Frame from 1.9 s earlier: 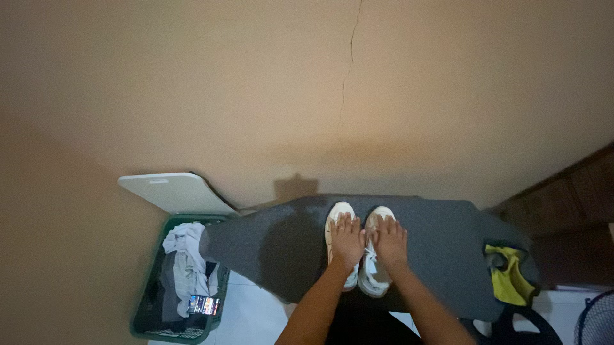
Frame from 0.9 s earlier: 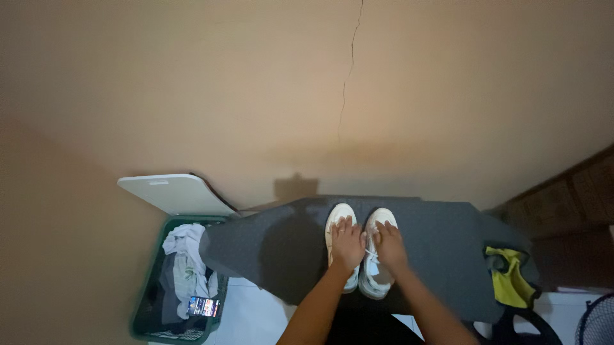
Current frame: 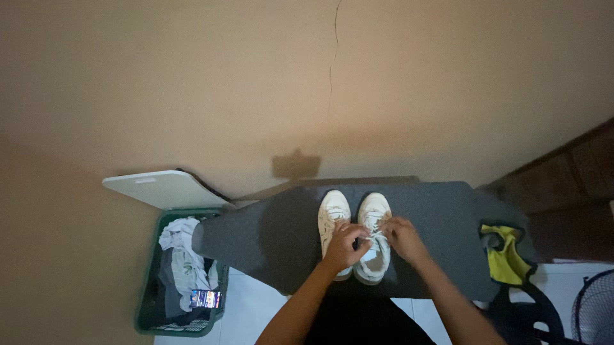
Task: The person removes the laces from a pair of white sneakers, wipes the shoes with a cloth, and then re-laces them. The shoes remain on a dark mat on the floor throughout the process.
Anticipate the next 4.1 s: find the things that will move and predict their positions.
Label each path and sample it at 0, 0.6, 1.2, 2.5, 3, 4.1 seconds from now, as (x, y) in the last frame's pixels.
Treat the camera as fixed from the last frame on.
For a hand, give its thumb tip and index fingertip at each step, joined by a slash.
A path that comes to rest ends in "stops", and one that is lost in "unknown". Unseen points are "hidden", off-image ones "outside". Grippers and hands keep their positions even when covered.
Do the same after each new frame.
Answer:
white shoelace: (374, 230) (378, 233) (371, 238) (378, 229) (387, 229) (376, 231)
left hand: (369, 245)/(367, 236) (373, 248)/(374, 235) (374, 249)/(375, 239) (375, 240)/(371, 238) (336, 205)/(327, 195) (355, 233)/(364, 233)
right hand: (385, 233)/(383, 227) (388, 221)/(391, 217) (377, 235)/(379, 232) (376, 246)/(381, 243) (404, 223)/(408, 227) (388, 246)/(382, 228)

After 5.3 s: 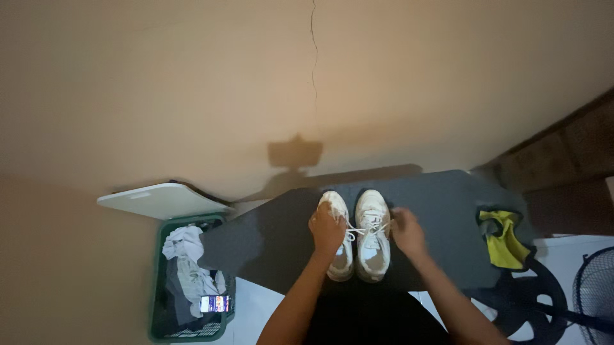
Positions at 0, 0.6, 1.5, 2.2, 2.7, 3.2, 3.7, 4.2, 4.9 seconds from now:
white shoelace: (373, 224) (391, 220) (369, 222) (363, 224) (369, 224) (372, 221) (362, 223) (368, 220) (367, 216)
left hand: (343, 216)/(334, 208) (365, 238)/(366, 220) (358, 231)/(357, 230) (339, 222)/(341, 220) (324, 216)/(329, 220) (367, 236)/(359, 233) (358, 232)/(352, 233) (359, 232)/(354, 232) (364, 232)/(361, 221)
right hand: (393, 221)/(395, 211) (427, 200)/(431, 199) (381, 236)/(387, 230) (375, 234)/(374, 224) (387, 233)/(387, 223) (384, 221)/(387, 220) (365, 233)/(367, 225) (379, 225)/(379, 217) (371, 231)/(371, 220)

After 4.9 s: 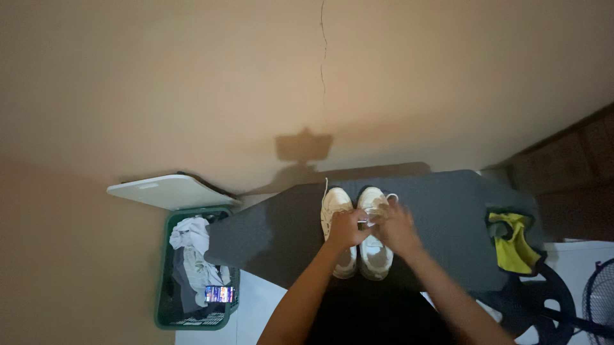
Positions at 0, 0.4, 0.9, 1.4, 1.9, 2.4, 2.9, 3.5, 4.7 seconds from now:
left hand: (368, 230)/(366, 218) (368, 230)/(372, 220) (365, 234)/(375, 226) (361, 220)/(357, 219) (364, 223)/(364, 220) (362, 243)/(360, 248) (370, 222)/(367, 226) (369, 232)/(360, 226) (362, 231)/(358, 227)
right hand: (375, 229)/(376, 218) (403, 211)/(404, 203) (385, 231)/(391, 223) (379, 230)/(387, 226) (383, 230)/(392, 225) (382, 231)/(385, 219) (387, 222)/(386, 221) (388, 215)/(387, 216) (375, 227)/(376, 220)

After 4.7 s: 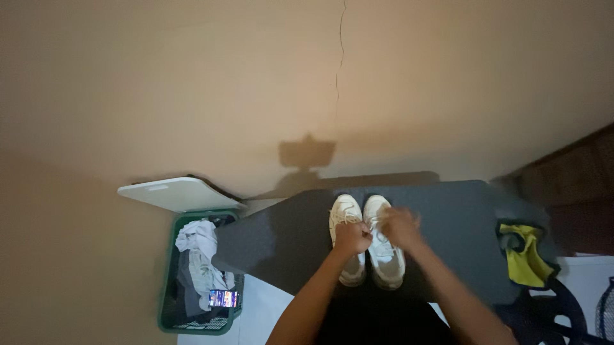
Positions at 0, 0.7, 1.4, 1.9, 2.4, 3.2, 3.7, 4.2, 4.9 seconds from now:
white shoelace: (376, 222) (380, 220) (378, 221) (385, 220) (413, 218) (375, 220) (374, 217) (369, 211) (373, 219)
left hand: (370, 237)/(367, 233) (370, 236)/(366, 233) (372, 237)/(369, 235) (374, 231)/(369, 236) (383, 239)/(394, 223) (361, 209)/(359, 198) (361, 204)/(362, 202) (359, 200)/(360, 196) (373, 212)/(368, 208)
right hand: (384, 234)/(385, 227) (385, 226)/(387, 218) (386, 237)/(380, 231) (387, 240)/(384, 234) (399, 230)/(406, 225) (386, 238)/(397, 238) (387, 238)/(395, 236) stops

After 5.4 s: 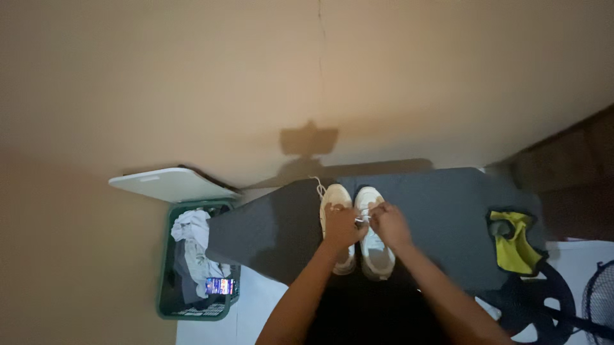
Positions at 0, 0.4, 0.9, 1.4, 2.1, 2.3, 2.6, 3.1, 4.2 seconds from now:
white shoelace: (365, 212) (376, 211) (367, 215) (389, 208) (368, 213) (373, 207) (384, 206) (378, 211) (392, 204)
right hand: (372, 220)/(371, 212) (394, 205)/(394, 204) (375, 223)/(369, 218) (420, 198)/(419, 196) (375, 219)/(373, 209) (370, 218)/(369, 211) (403, 204)/(407, 199) (387, 214)/(387, 205) (382, 210)/(385, 206)

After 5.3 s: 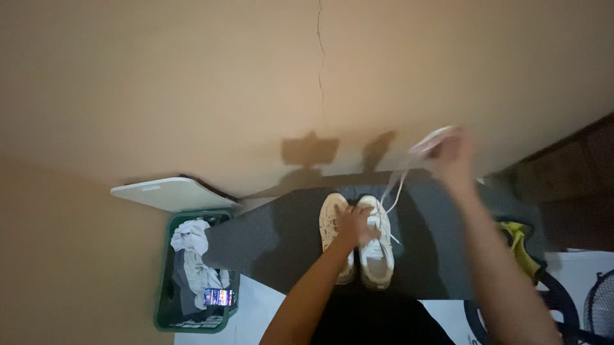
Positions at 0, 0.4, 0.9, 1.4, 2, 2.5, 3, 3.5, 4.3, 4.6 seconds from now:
white shoelace: (403, 176) (359, 198) (360, 193) (374, 188) (393, 190) (371, 200) (384, 194) (413, 188) (434, 258) (457, 244)
white sneaker: (374, 242) (374, 240) (375, 241) (375, 241) (377, 240) (377, 242) (375, 242) (375, 241) (386, 235) (386, 235)
left hand: (380, 234)/(371, 208) (372, 212)/(373, 206) (373, 221)/(373, 215) (371, 220)/(371, 216) (371, 223)/(369, 216) (373, 230)/(368, 221) (371, 229)/(367, 220) (381, 217)/(381, 213) (440, 273)/(443, 283) (451, 321)/(459, 338)
right hand: (444, 141)/(439, 144) (372, 186)/(371, 181) (378, 216)/(381, 214) (395, 185)/(394, 191) (396, 193)/(403, 199) (374, 218)/(375, 211) (383, 209)/(385, 204) (410, 199)/(403, 198) (436, 243)/(425, 245) (455, 215)/(449, 219)

